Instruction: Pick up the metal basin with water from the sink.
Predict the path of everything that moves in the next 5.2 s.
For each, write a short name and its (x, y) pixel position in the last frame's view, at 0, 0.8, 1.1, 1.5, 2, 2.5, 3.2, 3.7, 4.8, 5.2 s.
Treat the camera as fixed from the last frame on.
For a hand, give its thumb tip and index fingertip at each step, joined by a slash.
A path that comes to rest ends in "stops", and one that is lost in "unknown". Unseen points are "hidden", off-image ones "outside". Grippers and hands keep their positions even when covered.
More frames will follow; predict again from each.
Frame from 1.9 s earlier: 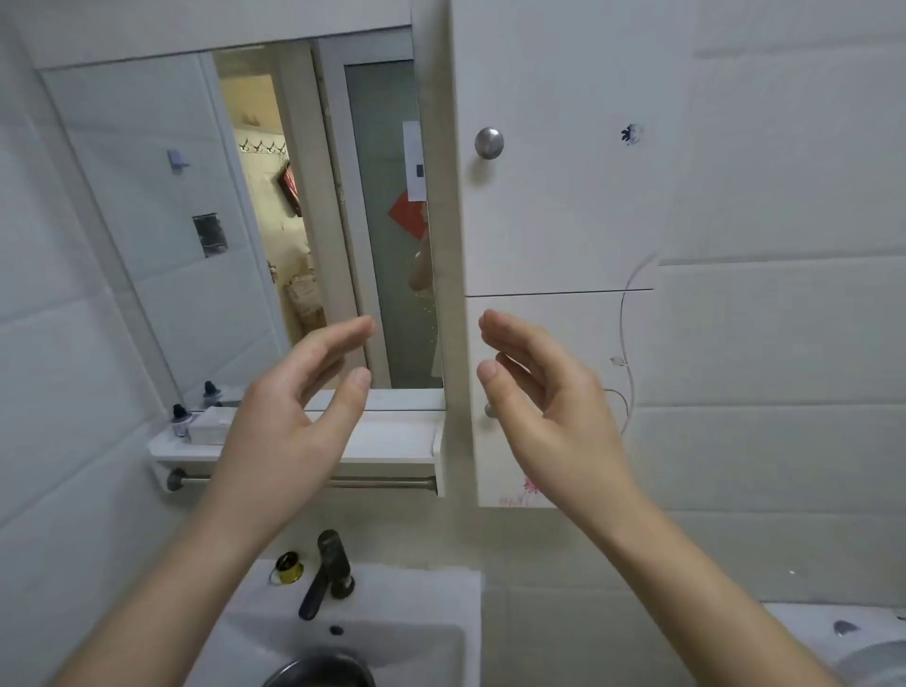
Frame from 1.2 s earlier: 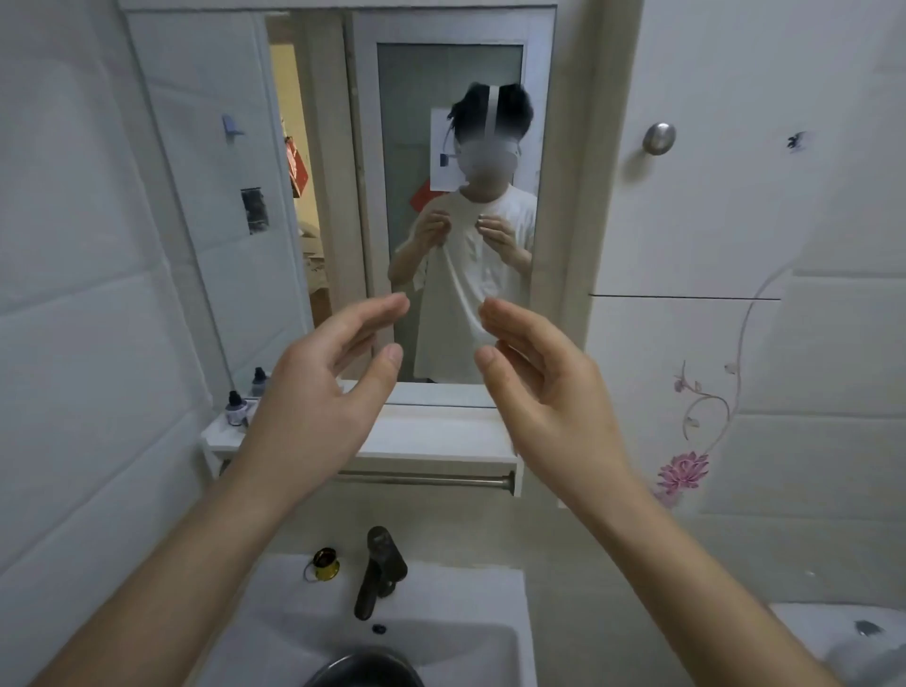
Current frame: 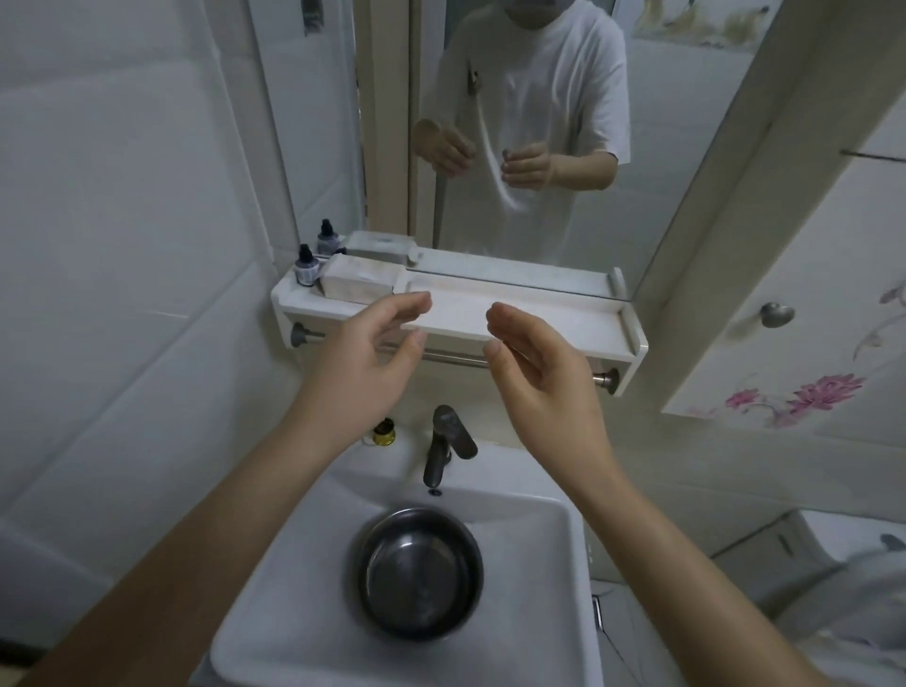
left hand: (421, 338)/(426, 298) (392, 466)/(398, 440) (388, 495)/(394, 471) (377, 520)/(383, 503) (364, 560)/(363, 544) (349, 573)/(356, 578) (351, 578)/(358, 580) (351, 583)/(358, 582) (340, 580)/(339, 575) (339, 597)/(335, 590)
right hand: (489, 347)/(492, 311) (451, 483)/(448, 457) (453, 510)/(451, 486) (451, 523)/(456, 502) (463, 547)/(463, 539) (472, 583)/(472, 578) (474, 596)/(475, 594) (475, 597)/(476, 593) (472, 589)/(476, 583) (478, 607)/(478, 600)

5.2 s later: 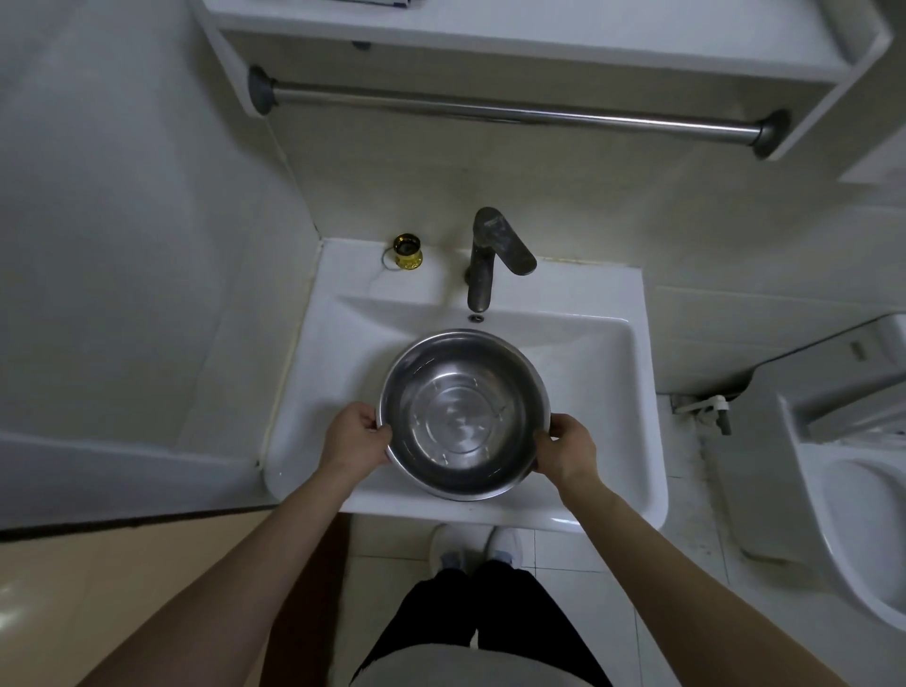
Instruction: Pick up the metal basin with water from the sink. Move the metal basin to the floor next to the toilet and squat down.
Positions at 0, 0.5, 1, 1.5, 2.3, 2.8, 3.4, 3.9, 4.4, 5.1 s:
round stainless steel basin: (463, 415) (483, 416) (516, 403) (555, 385) (661, 402) (768, 430) (887, 455) outside outside (894, 433)
left hand: (387, 431)/(381, 426) (398, 432)/(394, 425) (424, 409)/(419, 402) (452, 381)/(448, 375) (546, 380)/(550, 373) (641, 401)/(641, 391) (739, 422)/(730, 411) (782, 421)/(775, 411) (784, 402)/(786, 395) (778, 399)/(780, 399)
right hand: (536, 432)/(535, 425) (560, 433)/(554, 427) (607, 427)/(598, 416) (645, 420)/(636, 412) (762, 450)/(744, 437) (872, 486)/(837, 480) outside outside outside outside

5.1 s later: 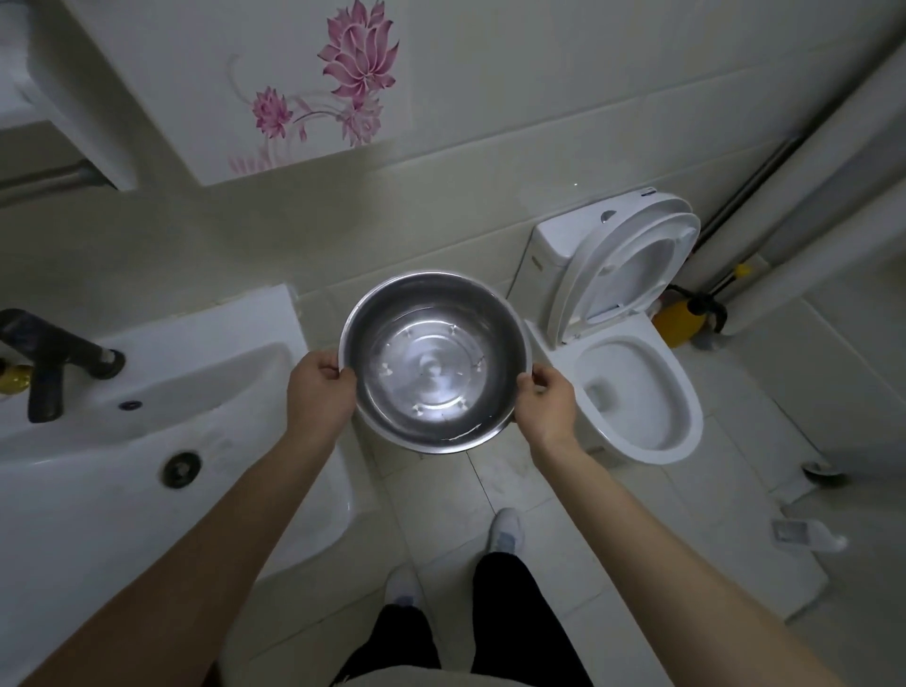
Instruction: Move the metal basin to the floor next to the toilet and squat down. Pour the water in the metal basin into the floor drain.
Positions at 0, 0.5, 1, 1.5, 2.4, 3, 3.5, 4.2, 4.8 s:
round stainless steel basin: (435, 363) (462, 356) (473, 383) (472, 400) (461, 406) (464, 406) (455, 411) (464, 407) (465, 406)
left hand: (347, 375)/(349, 374) (387, 373)/(384, 368) (412, 403)/(410, 397) (420, 417)/(420, 413) (422, 418)/(422, 411) (431, 420)/(429, 417) (425, 426)/(420, 423) (434, 423)/(431, 422) (437, 424)/(435, 421)
right hand: (527, 373)/(514, 373) (539, 360)/(527, 358) (534, 381)/(525, 379) (524, 402)/(516, 401) (502, 407)/(498, 404) (502, 401)/(498, 398) (493, 404)/(489, 401) (500, 395)/(496, 393) (500, 393)/(496, 391)

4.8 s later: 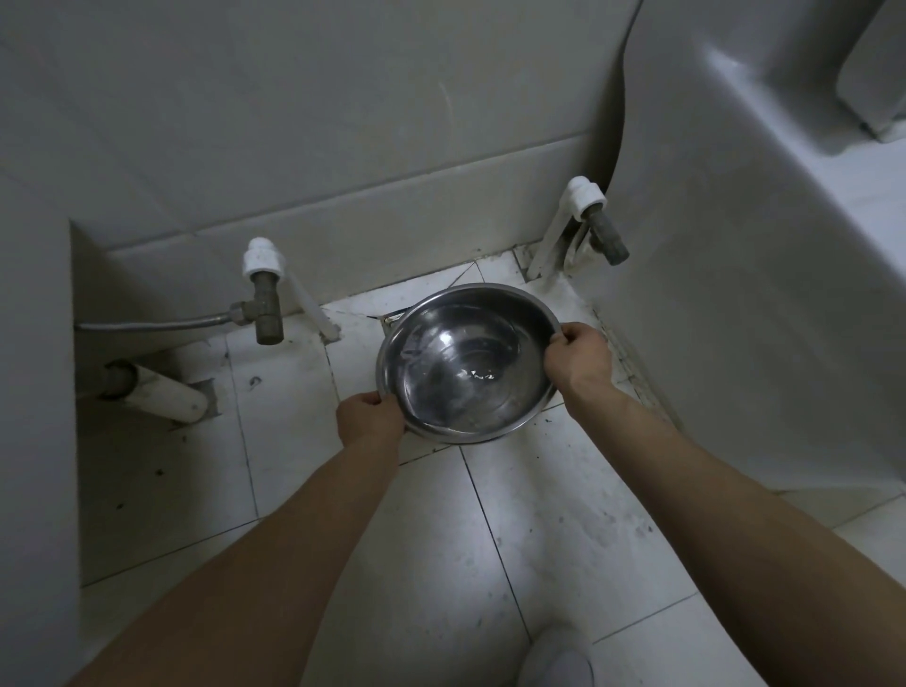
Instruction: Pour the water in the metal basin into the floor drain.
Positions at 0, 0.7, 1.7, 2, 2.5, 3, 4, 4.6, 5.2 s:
left hand: (395, 402)/(392, 396) (411, 407)/(412, 402) (407, 406)/(407, 402) (405, 407)/(409, 404) (399, 409)/(398, 410) (403, 407)/(403, 408) stops

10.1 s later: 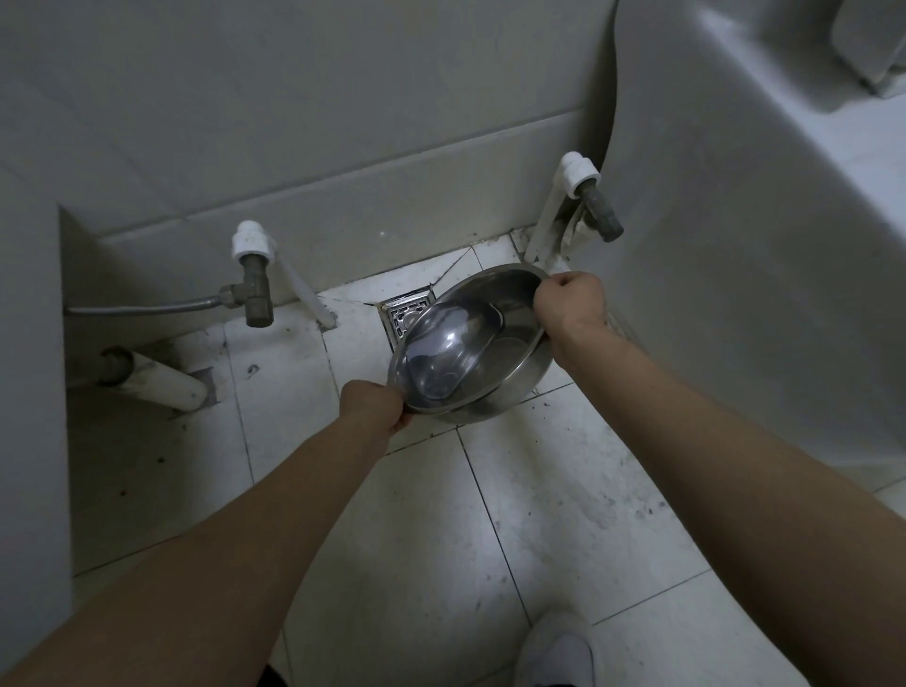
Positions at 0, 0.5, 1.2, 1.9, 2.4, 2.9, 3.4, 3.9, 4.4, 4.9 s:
right hand: (552, 290)/(536, 290) (549, 290)/(532, 292) (547, 285)/(531, 286) (548, 281)/(531, 282) (547, 280)/(531, 281) (547, 276)/(536, 283) (547, 275)/(534, 282) (547, 272)/(533, 279) stops

